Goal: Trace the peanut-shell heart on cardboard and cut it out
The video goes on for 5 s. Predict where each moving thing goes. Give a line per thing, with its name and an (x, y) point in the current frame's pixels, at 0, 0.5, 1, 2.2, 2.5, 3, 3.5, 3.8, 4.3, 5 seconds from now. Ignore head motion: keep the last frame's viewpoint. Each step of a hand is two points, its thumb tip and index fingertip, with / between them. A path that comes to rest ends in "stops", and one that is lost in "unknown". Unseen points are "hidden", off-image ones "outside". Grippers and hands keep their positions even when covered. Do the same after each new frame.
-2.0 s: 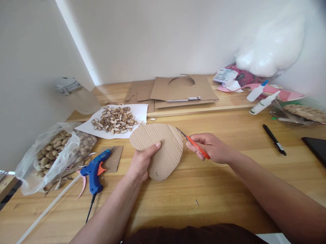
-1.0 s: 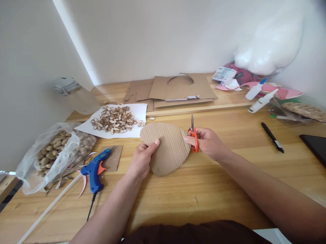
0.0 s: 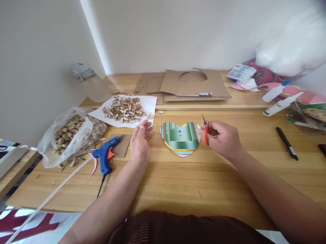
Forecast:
heart-shaped cardboard cutout: (181, 139) (182, 139) (181, 141) (181, 145) (180, 145) (179, 145) (178, 145) (181, 138) (170, 124) (175, 125)
orange-handled scissors: (206, 130) (203, 128) (203, 128) (208, 129) (209, 129) (208, 129) (208, 129) (214, 125) (214, 124) (201, 134)
left hand: (143, 123)/(147, 121) (171, 140)/(173, 133) (174, 147)/(175, 142) (169, 135)/(164, 124) (167, 134)/(162, 122) (167, 133)/(162, 122) (168, 133)/(163, 123) (168, 134)/(166, 127) (170, 139)/(179, 138) (171, 144)/(186, 141)
right hand: (197, 132)/(205, 135) (203, 129)/(208, 135) (202, 132)/(208, 135) (198, 135)/(202, 135) (198, 136)/(206, 136) (196, 135)/(203, 136) (196, 135)/(203, 136) (200, 130)/(206, 131) (204, 123)/(203, 128) (190, 137)/(193, 136)

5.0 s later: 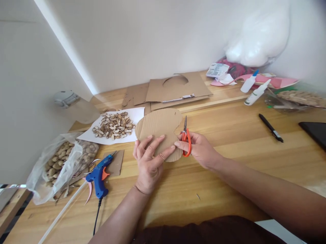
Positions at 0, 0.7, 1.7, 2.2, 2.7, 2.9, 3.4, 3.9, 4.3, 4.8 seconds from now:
heart-shaped cardboard cutout: (160, 133) (153, 134) (150, 134) (151, 135) (151, 135) (151, 135) (166, 140) (176, 157) stops
orange-handled scissors: (186, 137) (183, 140) (185, 150) (183, 150) (182, 146) (187, 135) (197, 126) (193, 131) (193, 130) (191, 132)
left hand: (162, 152)/(173, 146) (155, 143)/(150, 136) (151, 141)/(146, 134) (152, 141)/(147, 134) (153, 141)/(148, 135) (154, 142)/(148, 135) (164, 150)/(159, 139) (164, 150)/(165, 148) stops
right hand: (176, 142)/(180, 140) (175, 146)/(181, 149) (175, 155)/(181, 159) (176, 152)/(187, 156) (175, 147)/(186, 152) (178, 137)/(186, 143) (186, 128)/(189, 133) (184, 137)/(189, 140) (184, 135)/(187, 138) (185, 139)/(188, 141)

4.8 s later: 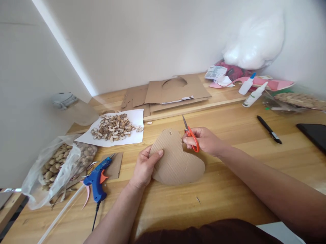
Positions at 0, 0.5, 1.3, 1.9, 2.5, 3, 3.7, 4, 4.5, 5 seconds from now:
heart-shaped cardboard cutout: (174, 160) (174, 161) (173, 159) (174, 160) (173, 160) (173, 159) (172, 158) (170, 154) (162, 148) (163, 148)
orange-handled scissors: (190, 134) (190, 131) (189, 133) (190, 142) (189, 142) (189, 142) (188, 141) (189, 133) (193, 130) (194, 130)
left hand: (164, 151)/(164, 148) (163, 152)/(164, 148) (161, 151)/(161, 146) (161, 151)/(161, 148) (161, 151)/(161, 146) (161, 151)/(162, 147) (160, 150)/(161, 147) (159, 149)/(158, 144) (151, 143)/(149, 138) (151, 144)/(150, 139)
right hand: (184, 141)/(187, 143) (182, 136)/(185, 140) (183, 137)/(189, 143) (183, 143)/(193, 151) (182, 144)/(196, 148) (181, 144)/(195, 148) (181, 143)/(196, 148) (182, 137)/(190, 142) (186, 134)/(191, 138) (186, 130)/(192, 138)

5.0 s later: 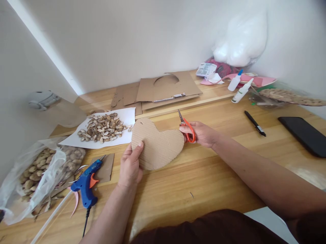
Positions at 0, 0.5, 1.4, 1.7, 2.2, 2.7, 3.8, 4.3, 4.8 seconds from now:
heart-shaped cardboard cutout: (155, 146) (158, 147) (166, 154) (168, 163) (168, 158) (165, 156) (165, 176) (167, 177) (161, 145)
orange-handled scissors: (186, 127) (185, 126) (188, 130) (187, 135) (187, 130) (186, 131) (178, 138) (179, 139) (188, 123)
left hand: (143, 143)/(142, 138) (147, 144)/(144, 138) (143, 143)/(137, 133) (148, 144)/(144, 140) (148, 143)/(144, 134) (145, 142)/(139, 134) (160, 153)/(162, 152) (157, 150)/(161, 146) (149, 144)/(152, 140)
right hand: (178, 128)/(184, 135) (178, 131)/(183, 133) (182, 137)/(185, 136) (182, 145)/(190, 142) (180, 138)/(186, 138) (179, 140)/(185, 138) (169, 147)/(178, 148) (171, 149)/(178, 146) (176, 124)/(183, 127)

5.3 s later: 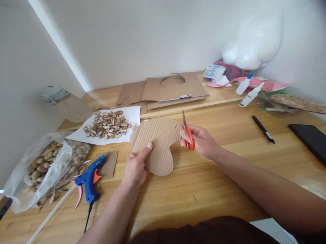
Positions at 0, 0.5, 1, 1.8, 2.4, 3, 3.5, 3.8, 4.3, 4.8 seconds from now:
orange-handled scissors: (187, 131) (189, 138) (190, 136) (193, 137) stops
right hand: (179, 132)/(185, 140) (181, 141)/(191, 145) (181, 140)/(188, 145) (184, 139)/(197, 143) (184, 137)/(198, 143) (185, 137)/(198, 143) (185, 138)/(194, 144) (185, 141)/(195, 145) (185, 140)/(195, 145) (184, 143)/(198, 145)

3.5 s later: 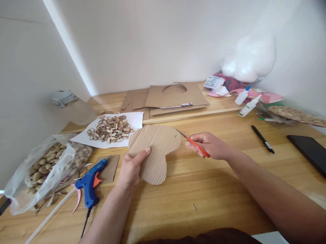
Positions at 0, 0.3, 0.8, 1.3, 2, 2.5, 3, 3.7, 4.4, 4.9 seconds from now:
right hand: (187, 145)/(195, 151) (186, 148)/(196, 152) (186, 147)/(195, 152) (185, 150)/(199, 152) (187, 149)/(200, 151) (188, 148)/(201, 150) (185, 145)/(192, 150) (182, 145)/(188, 151) (183, 144)/(193, 149) (184, 143)/(193, 150)

